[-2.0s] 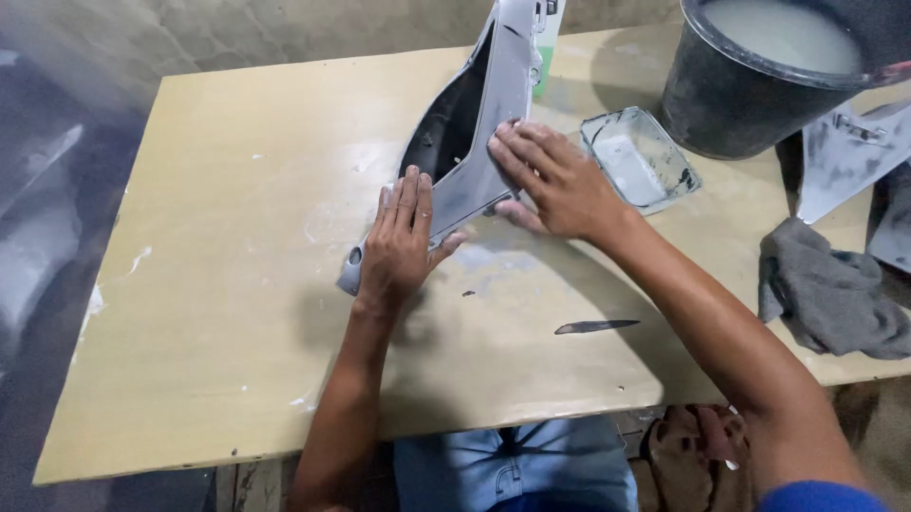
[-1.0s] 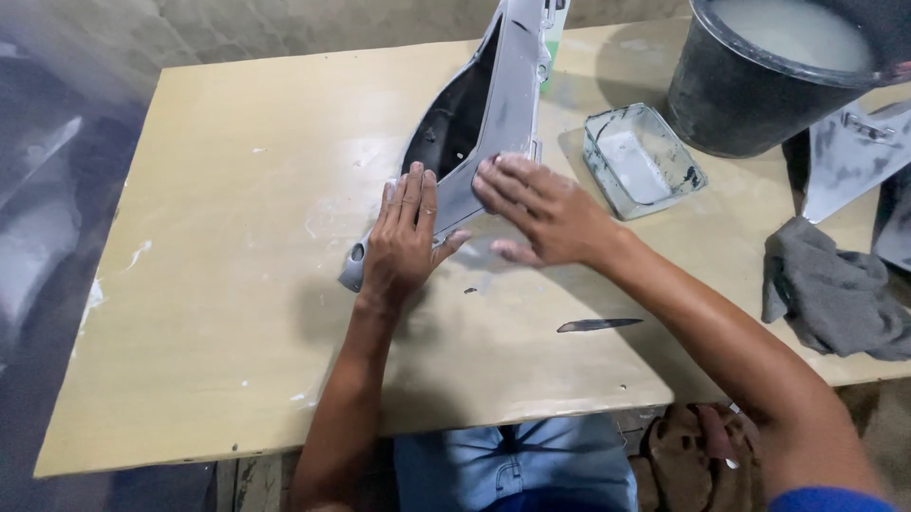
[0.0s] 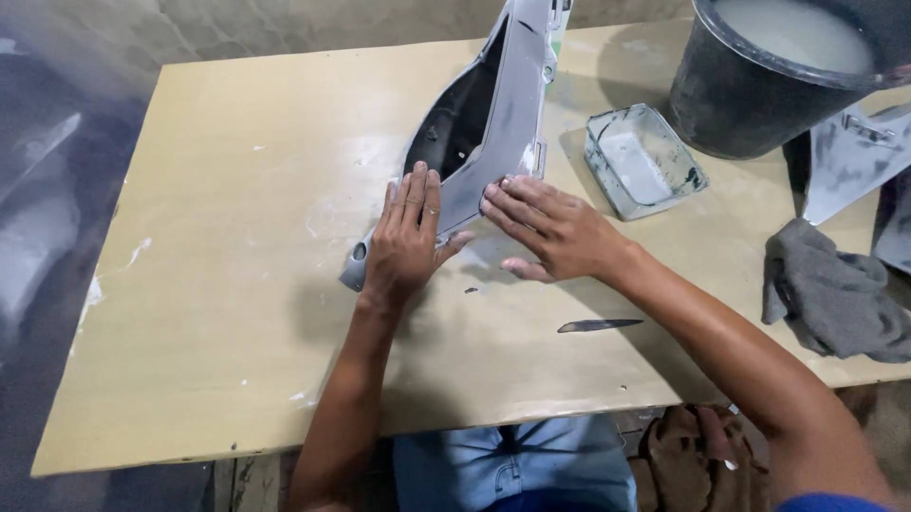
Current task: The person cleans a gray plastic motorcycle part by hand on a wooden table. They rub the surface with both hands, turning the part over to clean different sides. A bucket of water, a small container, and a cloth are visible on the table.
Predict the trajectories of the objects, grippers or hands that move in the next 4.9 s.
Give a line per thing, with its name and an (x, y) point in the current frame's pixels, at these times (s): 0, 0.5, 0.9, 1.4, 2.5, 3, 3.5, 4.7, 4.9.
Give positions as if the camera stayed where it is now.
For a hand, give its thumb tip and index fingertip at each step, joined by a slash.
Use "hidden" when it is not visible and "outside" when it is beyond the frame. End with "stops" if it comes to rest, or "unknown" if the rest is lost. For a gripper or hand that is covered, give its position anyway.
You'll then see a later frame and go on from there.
small piece of sandpaper: hidden hidden hidden hidden hidden (491, 189) (488, 193) (507, 137) (492, 185)
right hand: (501, 265)/(482, 206) (509, 247)/(488, 194) (501, 248)/(476, 201) (511, 222)/(483, 173) (506, 239)/(481, 184) (507, 253)/(482, 201) (510, 252)/(480, 201) (509, 195)/(498, 139) (509, 241)/(485, 194)

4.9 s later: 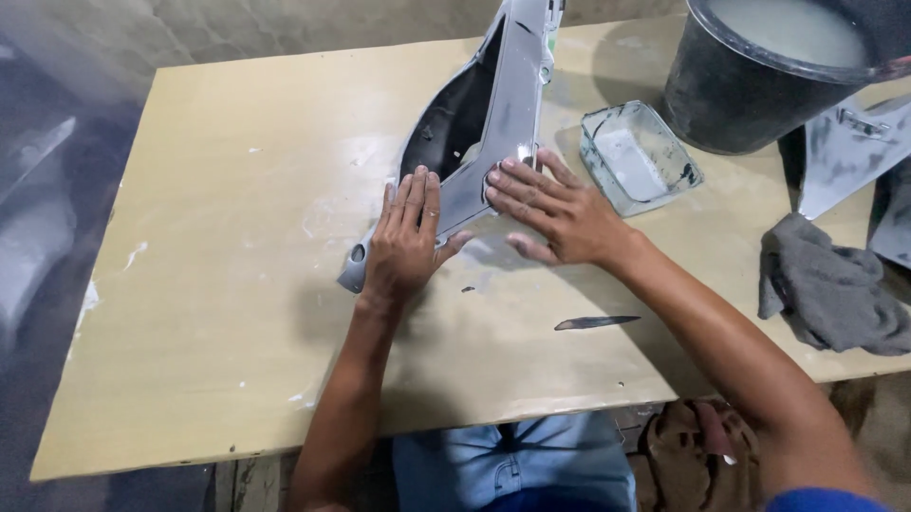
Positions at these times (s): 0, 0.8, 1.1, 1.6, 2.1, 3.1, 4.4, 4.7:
gray plastic motorcycle cover: (483, 137) (485, 137) (490, 139) (493, 144) (491, 154) (483, 178) (460, 180) (459, 178)
small piece of sandpaper: (491, 185) (494, 171) (513, 132) (513, 146) (504, 177) (488, 234) hidden (503, 188)
left hand: (471, 228)/(434, 176) (473, 228)/(438, 176) (476, 230)/(441, 179) (469, 232)/(440, 184) (451, 239)/(441, 190) (432, 251)/(446, 207) (458, 251)/(439, 211) (465, 247)/(452, 204)
right hand: (508, 240)/(484, 193) (501, 231)/(485, 176) (517, 184)/(505, 135) (515, 203)/(502, 148) (516, 234)/(506, 177) (510, 279)/(485, 243) (509, 233)/(507, 183) (501, 233)/(498, 185)

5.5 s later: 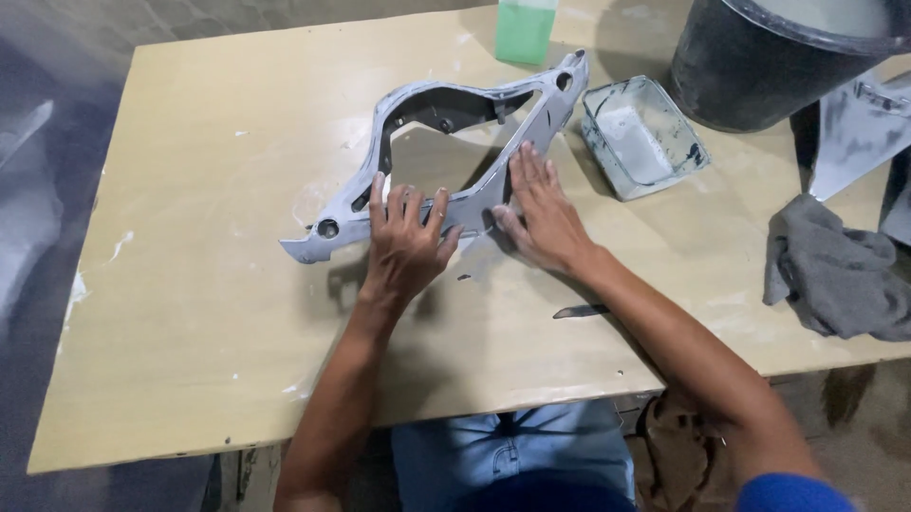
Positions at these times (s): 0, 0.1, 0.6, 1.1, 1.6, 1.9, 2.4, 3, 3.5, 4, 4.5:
gray plastic motorcycle cover: (450, 162) (450, 162) (442, 160) (429, 159) stops
small piece of sandpaper: hidden hidden hidden (477, 181) hidden hidden hidden (487, 198) (505, 190) (523, 182) (542, 173)
left hand: (459, 225)/(444, 190) (459, 225)/(445, 192) (458, 221)/(441, 191) (458, 224)/(445, 188) (459, 213)/(451, 185) (458, 214)/(453, 186) (453, 215)/(449, 186) (466, 214)/(458, 186) (469, 222)/(468, 179) stops
right hand: (497, 209)/(510, 153) (514, 171)/(530, 121) (510, 198)/(502, 146) (488, 227)/(468, 187) (511, 198)/(489, 156) (511, 205)/(489, 161) (516, 207)/(498, 158) (505, 224)/(483, 177) (506, 221)/(484, 179) (523, 210)/(508, 167) (552, 163)/(539, 139)

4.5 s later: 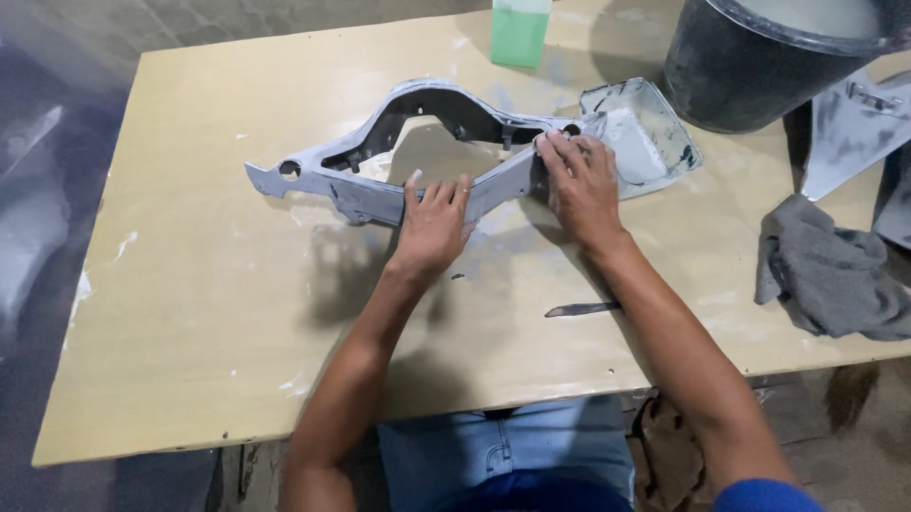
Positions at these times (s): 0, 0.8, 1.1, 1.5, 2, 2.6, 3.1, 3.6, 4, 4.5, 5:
small piece of sandpaper: (539, 172) (537, 171) (521, 180) (519, 179) (532, 175) (507, 186) (502, 190) (486, 200) (495, 196) stops
right hand: (549, 162)/(537, 139) (545, 168)/(534, 140) (528, 181)/(513, 157) (528, 177)/(511, 159) (546, 162)/(525, 150) (514, 176)/(497, 167) (507, 178)/(491, 171) (492, 189)/(477, 176) (504, 189)/(487, 174) (504, 191)/(489, 173) (508, 194)/(490, 181)

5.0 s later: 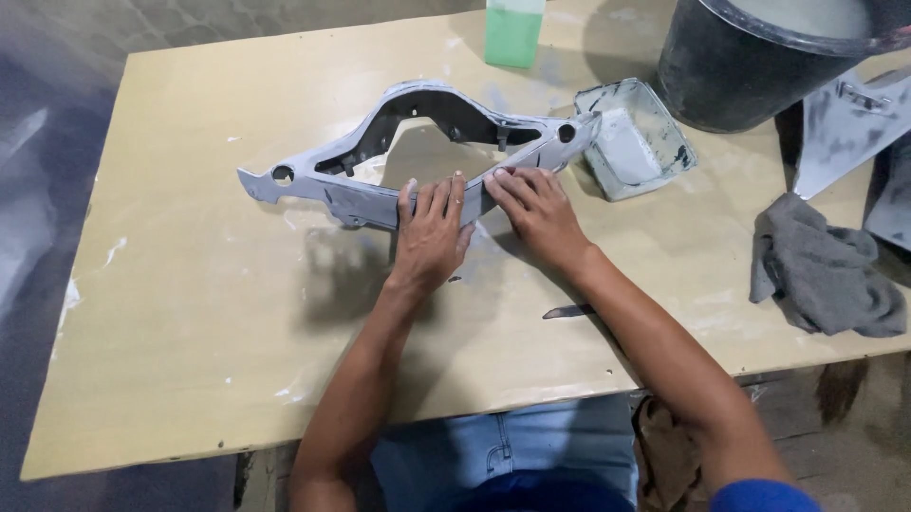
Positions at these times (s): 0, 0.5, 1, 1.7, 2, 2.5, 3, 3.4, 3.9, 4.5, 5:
gray plastic motorcycle cover: (419, 155) (420, 155) (419, 154) (418, 154) (415, 158) (414, 155) (411, 156) (412, 157) (410, 155) (406, 137) (460, 147)
small piece of sandpaper: (490, 196) hidden hidden hidden hidden hidden hidden hidden (544, 189) (487, 228) (489, 204)
left hand: (471, 226)/(462, 176) (471, 228)/(461, 177) (469, 231)/(461, 177) (469, 223)/(462, 175) (465, 213)/(460, 178) (460, 212)/(459, 179) (460, 212)/(457, 179) (458, 215)/(456, 184) (453, 214)/(446, 191) (467, 225)/(447, 214) (440, 244)/(428, 197)
right hand: (503, 196)/(484, 183) (487, 225)/(485, 190) (516, 189)/(506, 161) (520, 190)/(508, 164) (499, 216)/(493, 185) (497, 209)/(505, 163) (489, 223)/(483, 191) (512, 197)/(507, 167) (538, 188)/(540, 168) (496, 227)/(484, 223) (492, 219)/(479, 204)

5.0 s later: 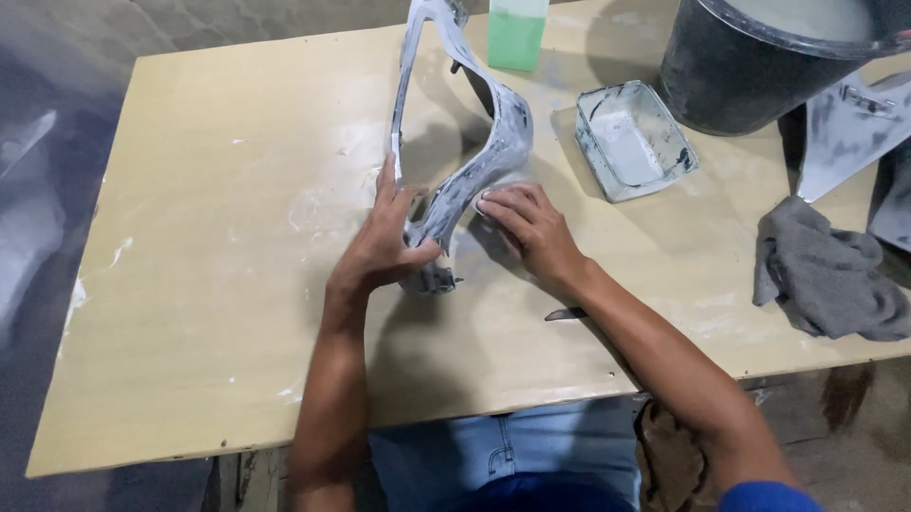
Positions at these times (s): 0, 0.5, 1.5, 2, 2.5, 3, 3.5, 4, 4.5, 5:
small rectangular plastic container: (635, 139) (635, 139) (631, 143) (607, 166) stops
small piece of sandpaper: (487, 203) hidden hidden (579, 176) (581, 148) hidden hidden hidden hidden hidden
left hand: (438, 243)/(427, 197) (460, 251)/(449, 202) (461, 239)/(450, 197) (462, 235)/(452, 193) (460, 236)/(449, 193) (459, 243)/(437, 185) (460, 249)/(442, 186) (458, 255)/(424, 175) (449, 257)/(425, 174) (456, 247)/(442, 186)
right hand: (490, 219)/(477, 203) (475, 228)/(462, 191) (632, 135)/(630, 122) (582, 202)/(579, 187) (579, 143)/(563, 129) (469, 246)/(439, 220) (491, 218)/(474, 175) (488, 236)/(466, 194) (476, 256)/(442, 227) (483, 245)/(456, 207)

